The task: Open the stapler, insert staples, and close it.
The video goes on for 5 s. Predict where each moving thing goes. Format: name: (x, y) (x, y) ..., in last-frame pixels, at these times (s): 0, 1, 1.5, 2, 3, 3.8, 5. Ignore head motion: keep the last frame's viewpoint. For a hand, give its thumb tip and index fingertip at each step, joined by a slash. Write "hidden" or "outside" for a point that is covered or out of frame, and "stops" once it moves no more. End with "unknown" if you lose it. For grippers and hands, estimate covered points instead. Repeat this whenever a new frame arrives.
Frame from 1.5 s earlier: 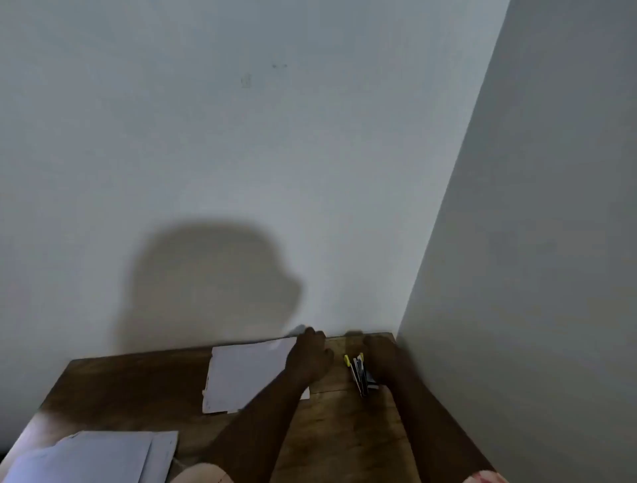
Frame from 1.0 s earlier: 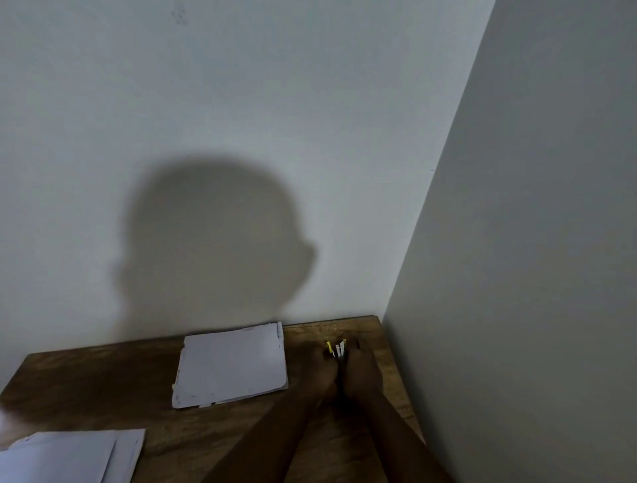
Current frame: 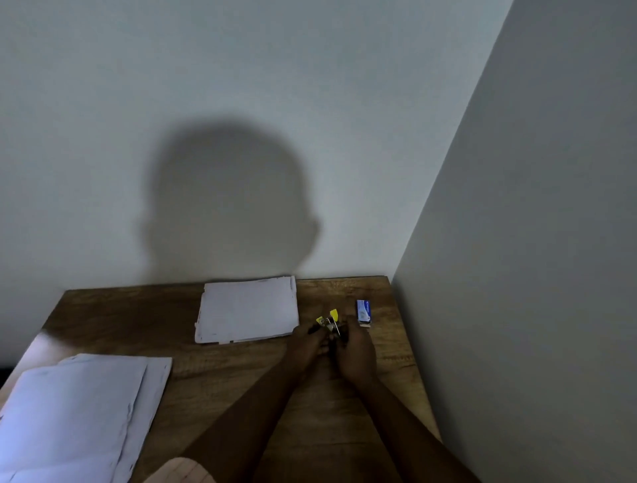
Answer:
yellow and silver stapler: (329, 327) (258, 396) (255, 393) (239, 397) (225, 443) (224, 447) (235, 435)
left hand: (330, 328)/(335, 328) (256, 386)/(255, 395) (252, 392)/(251, 392) (230, 384)/(240, 391) (235, 403)/(253, 420) (235, 405)/(253, 422) (246, 416)/(259, 409)
right hand: (336, 333)/(337, 319) (257, 407)/(261, 404) (263, 415)/(256, 410) (237, 407)/(253, 400) (260, 393)/(252, 383) (248, 393)/(249, 389) (259, 378)/(259, 366)

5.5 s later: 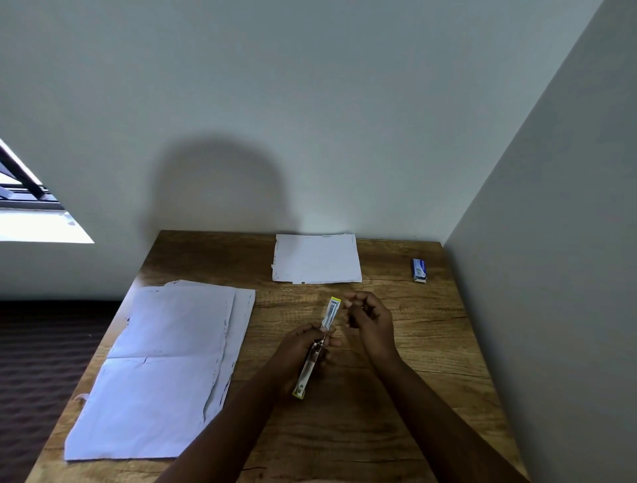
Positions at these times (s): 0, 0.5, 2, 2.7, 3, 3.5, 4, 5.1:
yellow and silver stapler: (317, 346) (312, 357) (315, 343) (318, 335) (313, 335) (318, 327) (334, 326) (326, 365)
left hand: (326, 330)/(336, 332) (314, 348)/(335, 343) (321, 324)/(332, 328) (320, 328)/(332, 334) (316, 332)/(327, 339) (322, 333)/(318, 310) (335, 328)/(325, 327) (323, 362)/(323, 360)
right hand: (348, 304)/(345, 298) (340, 315)/(337, 314) (340, 318)/(326, 290) (341, 324)/(327, 326) (339, 322)/(328, 326) (329, 321)/(316, 322) (340, 318)/(328, 324) (347, 345)/(353, 355)

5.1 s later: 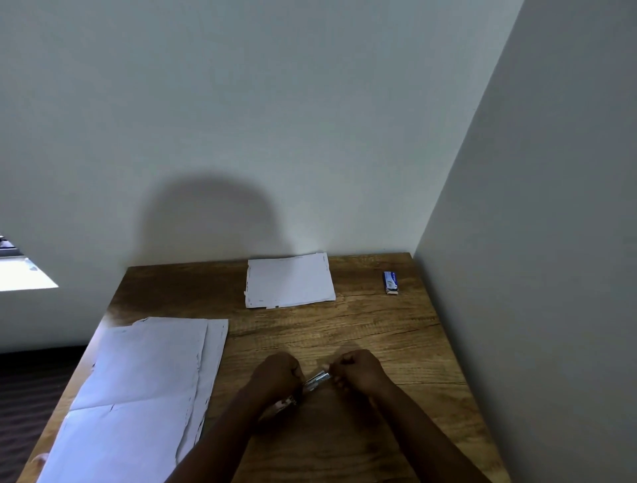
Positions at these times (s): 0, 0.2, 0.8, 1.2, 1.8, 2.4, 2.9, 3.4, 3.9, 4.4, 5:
small blue staple box: (390, 282) (390, 282) (390, 282) (392, 278) (353, 298) (329, 333) (338, 342) (341, 340) (340, 338) (343, 338) (347, 337)
left hand: (300, 387)/(299, 385) (297, 383)/(295, 382) (356, 295)/(353, 299) (389, 279)/(386, 266) (352, 292)/(350, 290) (323, 322)/(325, 320) (337, 341)/(335, 336) (342, 338)/(341, 333) stops
right hand: (321, 367)/(328, 376) (325, 369)/(334, 371) (387, 294)/(390, 293) (399, 278)/(396, 283) (360, 297)/(357, 292) (350, 340)/(352, 334) (368, 331)/(358, 329) (366, 337)/(356, 329) (359, 336)/(353, 329) (384, 317)/(389, 322) (379, 327)/(383, 329)

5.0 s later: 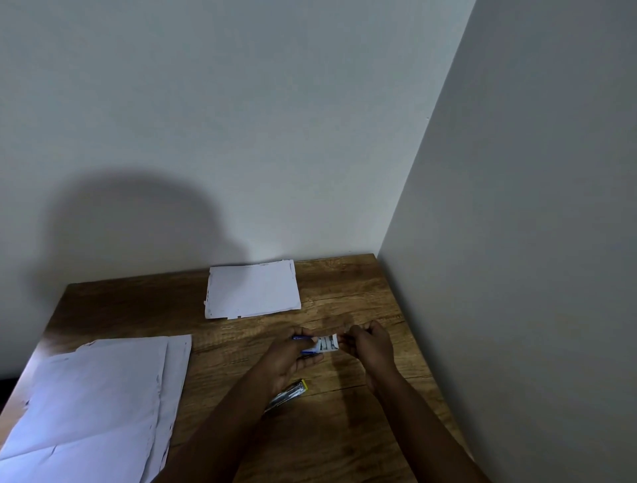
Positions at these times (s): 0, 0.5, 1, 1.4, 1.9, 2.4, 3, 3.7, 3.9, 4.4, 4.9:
yellow and silver stapler: (284, 396) (284, 396) (284, 396) (284, 396) (284, 396) (284, 396) (278, 395) (280, 378) (284, 383) (280, 388) (275, 375)
small blue staple box: (318, 344) (323, 344) (346, 300) (359, 281) stops
strip of metal staples: hidden hidden hidden hidden hidden (318, 343) (317, 348) (316, 355) (316, 356) (324, 359) (297, 364)
left hand: (318, 342)/(314, 338) (325, 342)/(325, 330) (350, 300)/(346, 300) (359, 284)/(357, 279) (352, 297)/(352, 295) (293, 359)/(286, 361) (271, 403)/(275, 383) (276, 387)/(263, 390) (267, 387)/(265, 378) (274, 395)/(273, 387) (273, 386)/(272, 372)
right hand: (350, 331)/(354, 332) (349, 339)/(346, 331) (356, 310)/(353, 305) (364, 283)/(366, 280) (363, 300)/(364, 294) (312, 349)/(311, 339) (294, 382)/(294, 370) (298, 363)/(299, 355) (306, 365)/(306, 357) (303, 368)/(306, 364) (279, 376)/(282, 367)

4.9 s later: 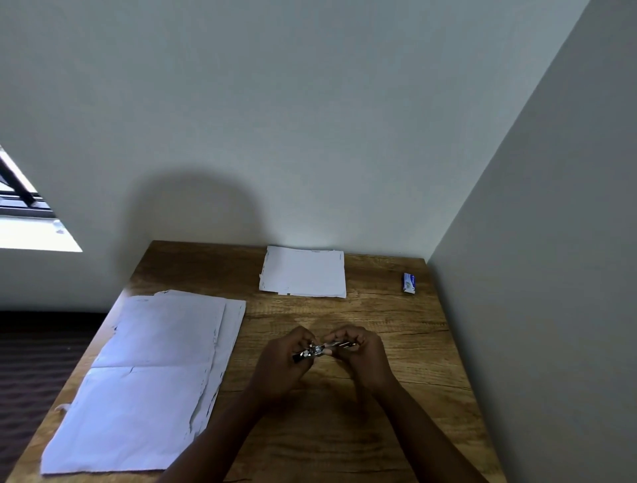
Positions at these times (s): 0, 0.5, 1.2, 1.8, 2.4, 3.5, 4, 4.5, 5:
left hand: (316, 358)/(317, 346) (308, 356)/(310, 343) (308, 358)/(309, 344) (312, 352)/(315, 340) (313, 350)/(313, 336) (311, 345)/(311, 333) (308, 346)/(309, 337) (312, 345)/(314, 335) (307, 346)/(308, 335)
right hand: (323, 351)/(326, 343) (320, 357)/(323, 339) (327, 346)/(325, 340) (323, 335)/(329, 338) (331, 335)/(337, 332) (329, 333)/(323, 330) (322, 340)/(322, 338) (317, 330)/(319, 333) (329, 347)/(308, 337)

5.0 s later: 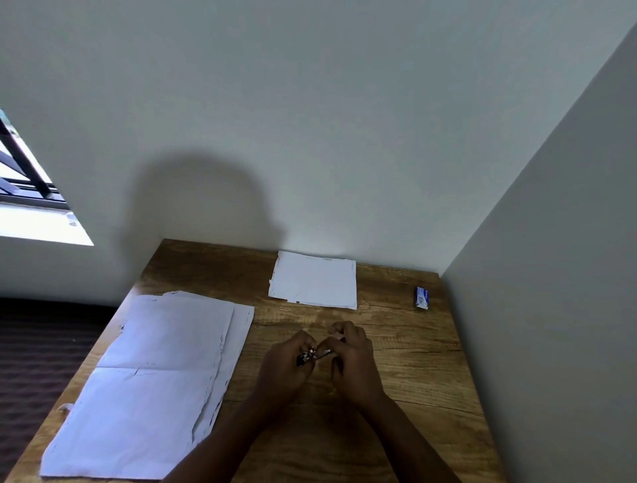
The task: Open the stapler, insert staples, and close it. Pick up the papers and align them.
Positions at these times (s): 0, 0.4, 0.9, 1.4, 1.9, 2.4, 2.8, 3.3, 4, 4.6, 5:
yellow and silver stapler: (317, 355) (320, 353) (319, 391) (324, 377) (338, 363) (339, 361) (337, 361) (330, 365) (329, 384) (305, 392) (305, 392)
left hand: (316, 360)/(317, 348) (315, 364)/(317, 350) (334, 373)/(333, 346) (327, 378)/(330, 383) (329, 361)/(333, 368) (330, 375)/(328, 366) (332, 375)/(331, 372) (325, 384)/(320, 369) (321, 382)/(321, 380) (201, 334)/(196, 328) (133, 376)/(86, 363)
right hand: (338, 362)/(318, 351) (358, 354)/(339, 341) (342, 345)/(343, 335) (338, 351)/(342, 340) (336, 348)/(338, 336) (344, 349)/(350, 342) (346, 350)/(353, 347) (339, 390)/(344, 357) (342, 393)/(337, 375) (276, 358)/(275, 348) (205, 374)/(210, 360)

